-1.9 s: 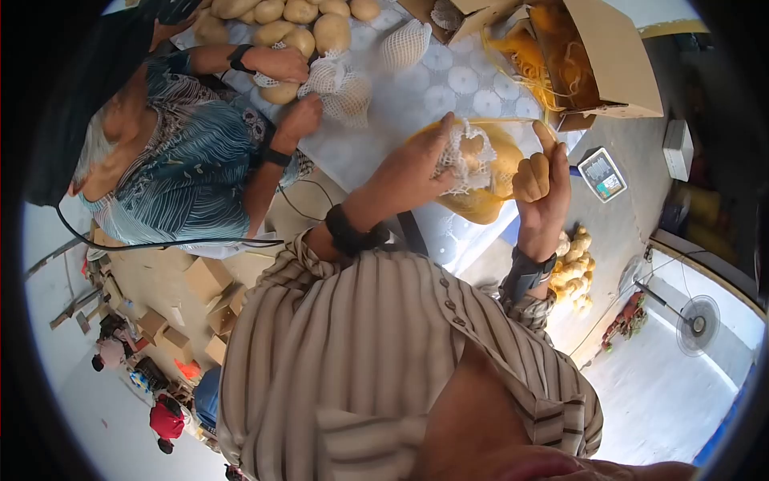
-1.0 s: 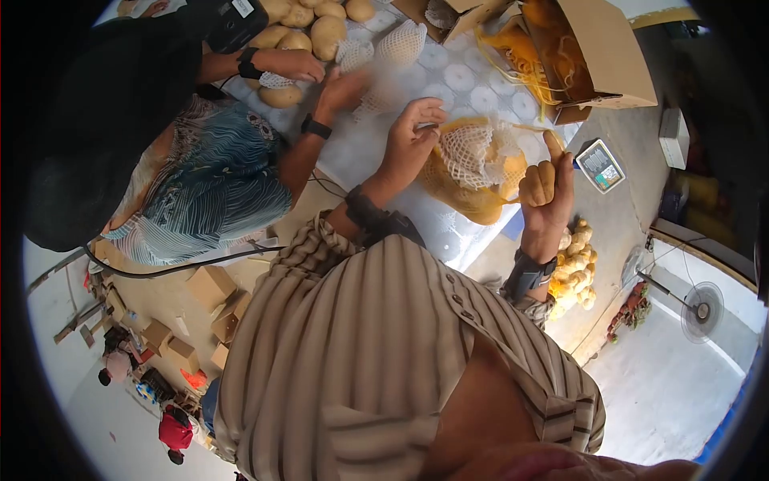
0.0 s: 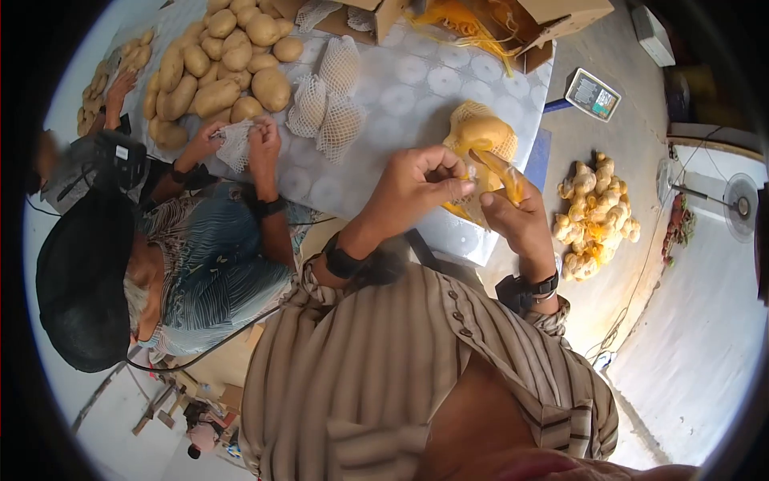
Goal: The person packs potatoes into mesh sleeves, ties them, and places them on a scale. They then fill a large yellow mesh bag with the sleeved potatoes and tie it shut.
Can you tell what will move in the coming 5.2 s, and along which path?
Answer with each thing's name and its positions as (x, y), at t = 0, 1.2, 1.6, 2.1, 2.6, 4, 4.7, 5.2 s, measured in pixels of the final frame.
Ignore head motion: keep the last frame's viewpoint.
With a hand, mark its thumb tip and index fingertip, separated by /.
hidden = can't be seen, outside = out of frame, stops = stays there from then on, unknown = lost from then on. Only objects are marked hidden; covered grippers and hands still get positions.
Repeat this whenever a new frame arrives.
yellow mesh bag of potatoes: (481, 150) (597, 254) (542, 245) (536, 254) (518, 234) stops
left hand: (467, 183)/(460, 180) (540, 193)/(543, 188) (530, 184)/(534, 184) (528, 181)/(531, 183) (524, 179)/(527, 182) (425, 170)/(433, 166) (417, 192)/(413, 183) (445, 153)/(445, 149)
right hand: (489, 195)/(482, 162) (597, 256)/(591, 254) (554, 260)/(548, 261) (544, 261)/(537, 263) (506, 229)/(501, 232) (493, 188)/(485, 198) (494, 188)/(486, 194) (485, 173)/(480, 183)

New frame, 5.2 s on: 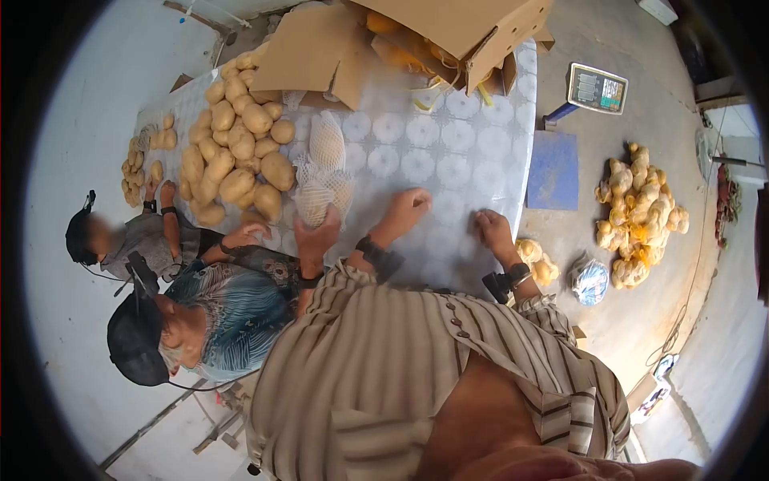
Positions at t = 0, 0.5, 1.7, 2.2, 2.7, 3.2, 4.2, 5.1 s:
yellow mesh bag: hidden hidden (421, 202) (429, 204) (421, 193) (430, 193) (430, 208) (447, 222)
potato in white foam sleeve: (315, 202) (315, 202) (315, 202) (315, 202) (315, 202) (315, 202) (315, 202) (387, 226)
left hand: (428, 205)/(430, 200) (421, 88)/(408, 67) (443, 242)/(449, 241) (419, 207)/(412, 194) (416, 201)/(420, 199) (427, 210)/(434, 206) (412, 206)/(422, 197) (393, 190)/(411, 184)
right hand: (479, 212)/(476, 223) (477, 212)/(474, 219) (450, 211)/(443, 208) (452, 207)/(443, 200) (467, 188)/(464, 187) (457, 198)/(450, 196) (454, 215)/(450, 214) (476, 197)/(468, 194)

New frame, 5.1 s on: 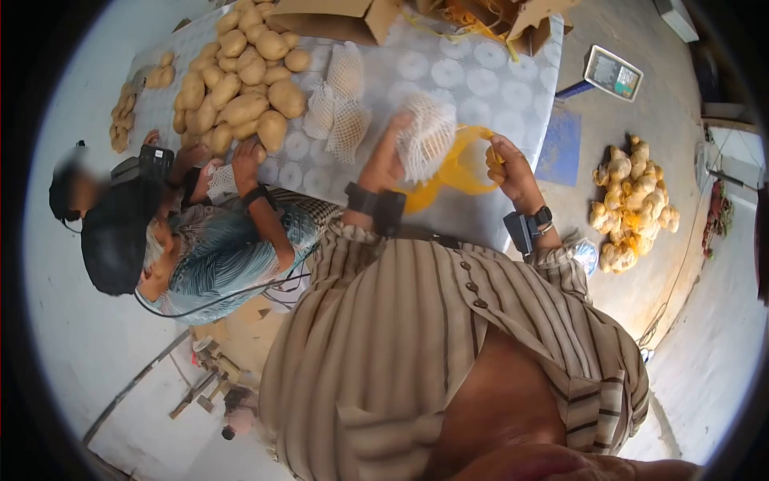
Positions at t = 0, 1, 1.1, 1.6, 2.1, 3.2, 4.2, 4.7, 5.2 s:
yellow mesh bag: (463, 164) (447, 155) (446, 155) (445, 151) (467, 137) (450, 137) (459, 138) (430, 133) (433, 138)
potato in white foam sleeve: (427, 135) (464, 153) (463, 157) (461, 151) hidden hidden hidden hidden hidden
potato in white foam sleeve: (348, 127) (348, 127) (348, 117) (358, 111) (469, 153) (457, 132) hidden hidden hidden
potato in white foam sleeve: (346, 71) (346, 71) (346, 71) (346, 71) (346, 71) (346, 71) (410, 104) (479, 154) (489, 148)
left hand: (418, 117)/(435, 116) (393, 131)/(385, 121) (364, 127)/(345, 110) (363, 121)/(353, 105) (468, 143)/(479, 132) (389, 88)/(379, 75) (388, 93)/(416, 86) (478, 155)/(489, 145) (495, 166)/(499, 138)
right hand: (495, 142)/(486, 138) (495, 126)/(482, 120) (491, 131)/(478, 125) (491, 129)/(478, 126) (506, 125)/(491, 122) (503, 129)/(490, 130) (505, 128)/(488, 119) (517, 148)/(496, 130) (519, 158)/(498, 127)

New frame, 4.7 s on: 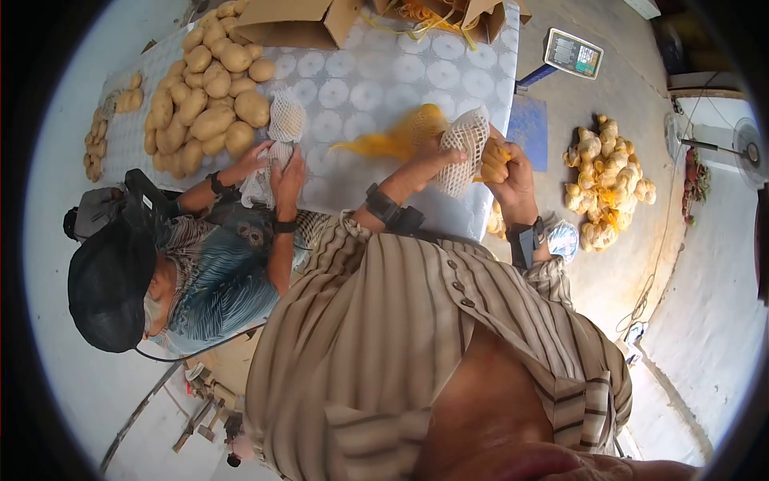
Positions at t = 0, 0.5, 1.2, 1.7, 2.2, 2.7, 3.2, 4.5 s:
yellow mesh bag: (415, 135) (421, 140) (421, 140) (411, 143) (434, 146) (462, 94) (477, 150) (454, 120)
potato in white foam sleeve: (463, 152) (474, 146) (484, 163) (472, 153) (477, 165) (482, 164) (487, 163) hidden
potato in white foam sleeve: (278, 158) (278, 158) (278, 158) (278, 158) (278, 158) (278, 158) (320, 161) (467, 131)
left hand: (463, 152)/(471, 141) (481, 161)/(481, 134) (475, 178)/(471, 149) (476, 178)/(474, 140) (486, 180)/(482, 142) (476, 112)/(472, 109) (365, 145)/(353, 117) (450, 99)/(468, 102)
right hand: (501, 142)/(479, 126) (507, 152)/(483, 124) (515, 180)/(507, 170) (506, 139)/(493, 131) (508, 152)/(495, 143) (492, 144)/(473, 138) (527, 155)/(521, 146) (507, 134)/(493, 117)

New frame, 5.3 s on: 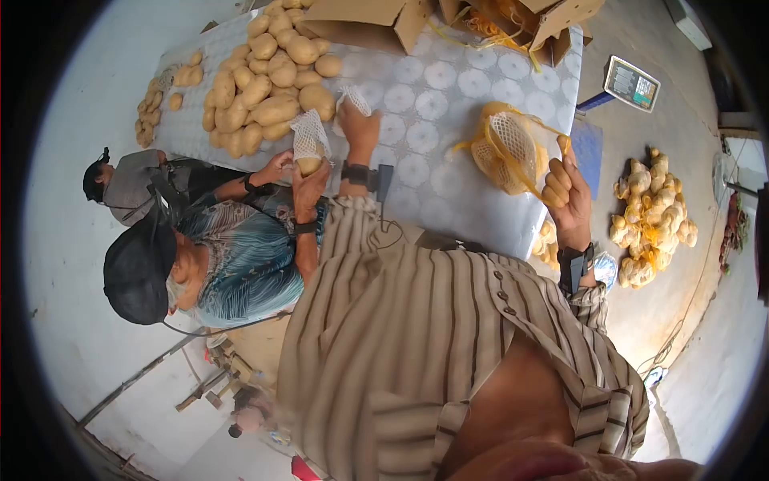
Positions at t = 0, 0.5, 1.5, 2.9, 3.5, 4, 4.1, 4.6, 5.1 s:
yellow mesh bag: (507, 149) (517, 154) (521, 152) (525, 145) (542, 157) (528, 146) (532, 144) (537, 144) (529, 150)
potato in white foam sleeve: (353, 103) (413, 131) (521, 151) (548, 156) hidden hidden hidden hidden hidden
potato in white foam sleeve: (309, 150) (309, 150) (309, 150) (448, 129) (484, 169) (524, 202) (524, 198) (537, 174) (534, 190)
left hand: (378, 109)/(352, 92) (421, 139)/(408, 122) (545, 199)/(541, 182) (466, 154)/(447, 119) (470, 155)/(493, 156) (546, 181)/(547, 181) (544, 173)/(546, 175) (556, 185)/(557, 170) (535, 211)/(536, 170)
right hand: (568, 159)/(561, 137) (567, 166)/(559, 146) (553, 198)/(542, 174) (532, 176)/(522, 171) (574, 199)/(566, 176) (566, 215)/(554, 190) (566, 216)/(554, 190) (562, 210)/(551, 190) (544, 233)/(545, 231)

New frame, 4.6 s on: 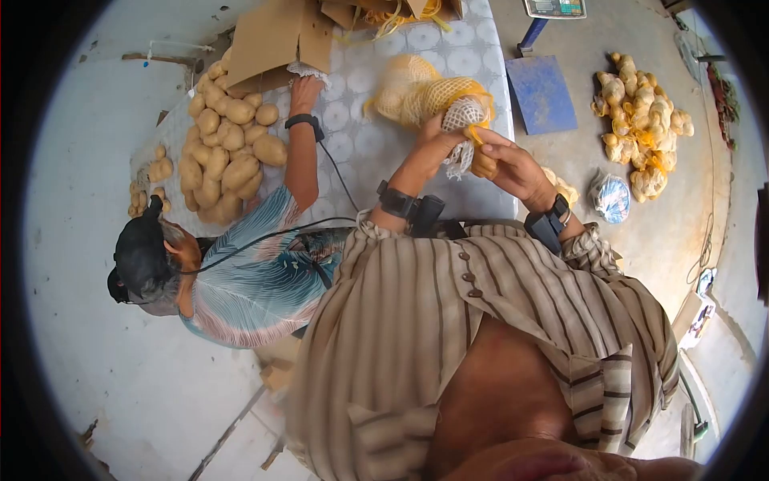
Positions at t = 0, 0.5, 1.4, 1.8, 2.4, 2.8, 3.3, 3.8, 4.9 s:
potato in white foam sleeve: (461, 124) (481, 143) (470, 136) (451, 149) (456, 129) (467, 138) (455, 126) stops
left hand: (469, 124)/(471, 110) (479, 160)/(462, 121) (442, 137)/(439, 132) (424, 171)/(421, 167) (427, 155)/(434, 150) (444, 182)/(450, 178) (420, 159)/(421, 157) stops
right hand: (486, 145)/(468, 131) (489, 177)/(491, 174) (457, 161)/(458, 163) (458, 176)/(464, 176) (471, 162)/(481, 168) (462, 173)/(457, 174) (448, 163)/(457, 162) stops

